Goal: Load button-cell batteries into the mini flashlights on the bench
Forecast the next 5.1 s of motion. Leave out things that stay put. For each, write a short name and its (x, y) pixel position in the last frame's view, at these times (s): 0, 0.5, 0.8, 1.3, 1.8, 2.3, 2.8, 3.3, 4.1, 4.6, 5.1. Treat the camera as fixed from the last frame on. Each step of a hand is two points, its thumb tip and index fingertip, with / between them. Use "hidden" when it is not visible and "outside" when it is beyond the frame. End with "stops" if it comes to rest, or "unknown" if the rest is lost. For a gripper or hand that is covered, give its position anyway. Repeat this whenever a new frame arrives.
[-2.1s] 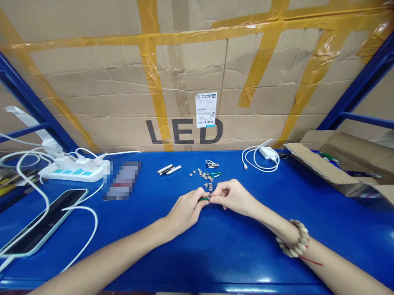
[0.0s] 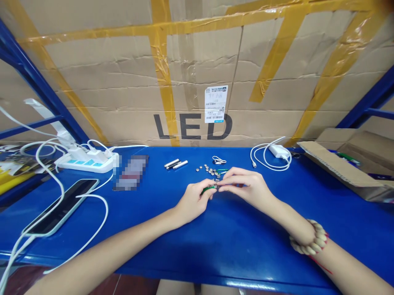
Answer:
green mini flashlight body: (209, 188) (208, 191) (210, 195) (211, 199) (211, 199) (210, 193) (214, 190) (217, 197) (214, 188) (213, 187) (211, 192)
left hand: (214, 188)/(217, 193) (217, 190)/(219, 196) (219, 195)/(219, 199) (219, 201)/(216, 203) (220, 202)/(216, 200) (220, 196)/(223, 189) (217, 192)/(223, 189) (219, 197)/(223, 200) (216, 188)/(222, 188) (215, 187)/(220, 192) (215, 194)/(220, 196)
right hand: (222, 188)/(218, 185) (224, 190)/(220, 189) (223, 193)/(222, 195) (221, 204)/(226, 202) (220, 201)/(228, 201) (217, 196)/(225, 196) (220, 196)/(224, 193) (222, 205)/(226, 199) (220, 192)/(221, 186) (225, 189)/(220, 188) (222, 192)/(223, 197)

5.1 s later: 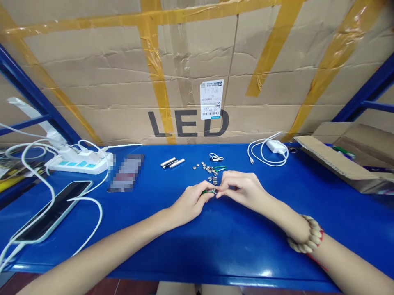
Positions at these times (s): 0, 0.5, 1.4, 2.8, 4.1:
left hand: (212, 192)/(217, 194) (212, 193)/(210, 194) (214, 192)/(218, 185) (217, 199)/(217, 197) (212, 189)/(217, 189)
right hand: (219, 191)/(220, 195) (213, 192)/(221, 196) (214, 191)/(224, 192) (223, 192)/(223, 197) (218, 189)/(218, 187)

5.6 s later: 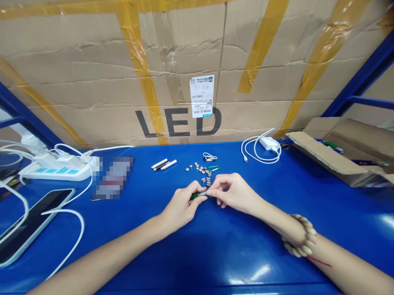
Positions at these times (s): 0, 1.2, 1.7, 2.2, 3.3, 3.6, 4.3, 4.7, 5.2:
green mini flashlight body: (198, 195) (183, 178) (190, 183) hidden (184, 177) (184, 172) (236, 165) (228, 169) (228, 169)
blue mini flashlight body: hidden hidden (287, 153) hidden (221, 190) (221, 190) (221, 190) (226, 186) (190, 178)
green flashlight cap with carabiner: (213, 168) (213, 168) (213, 168) hidden (216, 168) (236, 154) hidden hidden (244, 167)
left hand: (204, 195)/(202, 197) (199, 175)/(197, 174) (204, 187)/(205, 187) (199, 191)/(203, 189) (197, 179)/(187, 181) (201, 176)/(191, 177) (241, 169)/(243, 164) (235, 194)/(229, 188) (199, 179)/(197, 173)
right hand: (203, 194)/(210, 195) (348, 147)/(359, 151) (284, 156)/(285, 151) (213, 186)/(210, 183) (222, 169)/(222, 169) (243, 157)/(241, 158) (250, 168)/(249, 168) (245, 162)/(242, 162) (207, 201)/(200, 194)

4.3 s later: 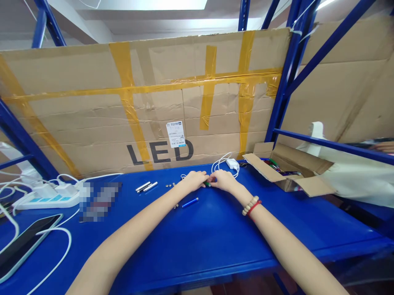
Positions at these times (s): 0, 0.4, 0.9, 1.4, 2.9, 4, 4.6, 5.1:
blue mini flashlight body: (190, 202) (193, 199) (164, 194) (167, 198) (174, 196) (166, 198) (169, 202) (160, 192)
silver button-cell battery: hidden hidden (173, 204) (177, 190) (174, 193) hidden hidden hidden
silver button-cell battery: hidden hidden hidden hidden hidden (176, 206) (173, 193) hidden
left hand: (204, 185)/(206, 181) (196, 204)/(193, 200) (168, 193)/(168, 189) (172, 196)/(173, 194) (176, 199)/(179, 198) (172, 197)/(176, 194) (175, 200)/(179, 201) (164, 189)/(166, 190)
right hand: (210, 183)/(210, 184) (205, 179)/(204, 179) (174, 209)/(170, 206) (179, 192)/(179, 191) (176, 194)/(176, 193) (176, 207)/(176, 206) (176, 195)/(174, 197) (173, 208)/(168, 203)

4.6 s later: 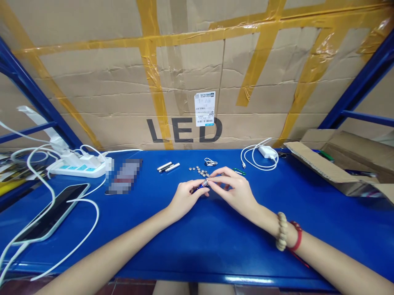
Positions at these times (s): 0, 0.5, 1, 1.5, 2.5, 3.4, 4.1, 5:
blue mini flashlight body: (198, 188) (186, 176) (192, 180) (198, 187) (198, 182) (206, 196) (202, 187) (203, 196)
silver button-cell battery: hidden hidden (206, 196) (208, 179) hidden hidden hidden hidden
left hand: (208, 188)/(212, 189) (194, 174)/(194, 175) (202, 178)/(203, 177) (207, 185)/(209, 188) (204, 181)/(208, 185) (209, 196)/(214, 196) (205, 187)/(211, 184) (207, 198)/(206, 199)
right hand: (211, 184)/(207, 184) (203, 196)/(197, 189) (206, 198)/(209, 195) (212, 182)/(208, 180) (218, 175)/(216, 175) (211, 198)/(212, 196) (210, 188)/(211, 182) (209, 199)/(211, 197)

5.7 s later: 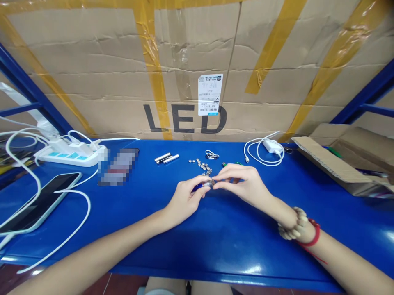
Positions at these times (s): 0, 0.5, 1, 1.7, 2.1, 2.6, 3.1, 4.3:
blue mini flashlight body: (203, 185) (205, 196) (204, 193) (204, 192) (206, 196) (203, 186) (205, 192) (204, 194)
left hand: (209, 186)/(215, 186) (212, 197)/(214, 199) (208, 195)/(208, 198) (210, 194)/(208, 196) (211, 198)/(211, 200) (207, 187)/(213, 187) (211, 192)/(214, 196) (210, 196)/(208, 196)
right hand: (214, 187)/(213, 180) (219, 196)/(217, 197) (215, 196)/(215, 199) (210, 195)/(221, 198) (212, 199)/(219, 199) (215, 186)/(216, 180) (221, 191)/(216, 190) (209, 195)/(219, 199)

